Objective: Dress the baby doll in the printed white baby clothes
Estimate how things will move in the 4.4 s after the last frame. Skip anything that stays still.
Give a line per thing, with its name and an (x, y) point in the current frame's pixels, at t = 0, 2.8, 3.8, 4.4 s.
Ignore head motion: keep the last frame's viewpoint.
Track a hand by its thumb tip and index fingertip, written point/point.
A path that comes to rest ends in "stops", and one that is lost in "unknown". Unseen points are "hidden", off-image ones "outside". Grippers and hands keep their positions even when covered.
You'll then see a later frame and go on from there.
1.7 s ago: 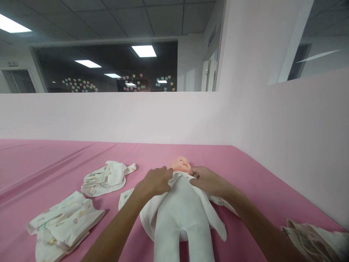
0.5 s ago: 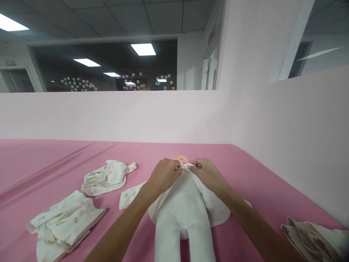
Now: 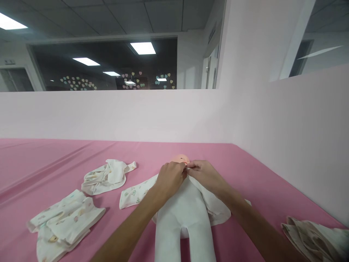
printed white baby shirt: (189, 179) (194, 184) (194, 186) (192, 186)
left hand: (181, 170)/(181, 176) (184, 175)/(183, 179) stops
right hand: (190, 169)/(188, 174) (197, 172)/(191, 167) (194, 169)/(190, 171) (191, 170)/(193, 177)

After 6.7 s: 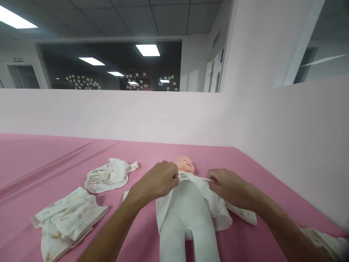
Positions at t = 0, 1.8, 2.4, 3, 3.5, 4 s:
printed white baby shirt: (191, 180) (196, 179) (198, 187) (198, 186) (196, 191) (196, 194)
left hand: (170, 181)/(169, 179) (183, 177)/(182, 181) (186, 175)/(187, 181) (186, 174)/(188, 180) (185, 178)/(185, 180) (185, 182)/(187, 183)

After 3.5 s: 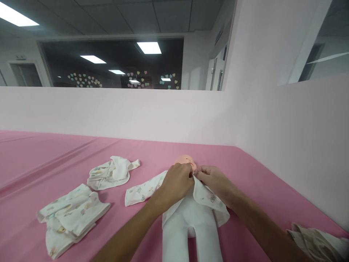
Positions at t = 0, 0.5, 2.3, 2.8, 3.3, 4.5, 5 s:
printed white baby shirt: (197, 189) (197, 192) (185, 195) (184, 187) stops
left hand: (187, 176)/(186, 179) (186, 180)/(188, 182) (147, 239)/(155, 235) (150, 204)/(155, 209) (153, 208)/(158, 203) (156, 207)/(160, 199) (156, 208)/(159, 202)
right hand: (195, 173)/(200, 180) (198, 180)/(198, 181) unknown

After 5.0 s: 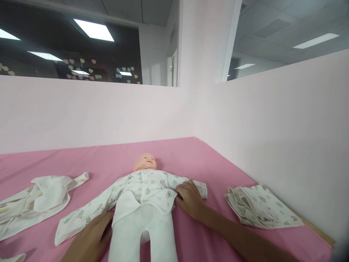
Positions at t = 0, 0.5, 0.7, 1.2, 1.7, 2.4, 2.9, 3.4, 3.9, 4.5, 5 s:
printed white baby pants: (262, 206) (262, 206) (262, 206) (262, 206) (262, 206) (262, 206) (262, 206) (262, 206) (262, 206) (262, 206) (269, 206)
right hand: (176, 194)/(180, 199) (176, 194)/(180, 199) (176, 193)/(180, 199) (176, 192)/(180, 199) (175, 192)/(179, 199) (175, 192)/(179, 198) (175, 192)/(178, 199) (175, 191)/(179, 199) (175, 192)/(179, 199) (177, 192)/(180, 198) (238, 208)/(229, 199)

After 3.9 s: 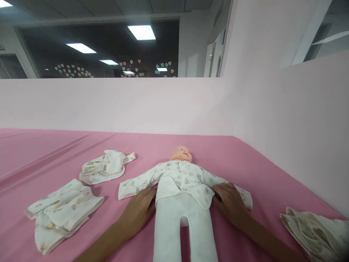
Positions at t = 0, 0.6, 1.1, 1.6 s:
printed white baby pants: (319, 234) (319, 234) outside hidden
left hand: (157, 199)/(159, 203) (157, 200)/(164, 193) (149, 191)/(149, 190) (274, 252)/(239, 194)
right hand: (213, 192)/(217, 200) (215, 192)/(219, 200) (310, 243)/(292, 225) outside/(329, 196)

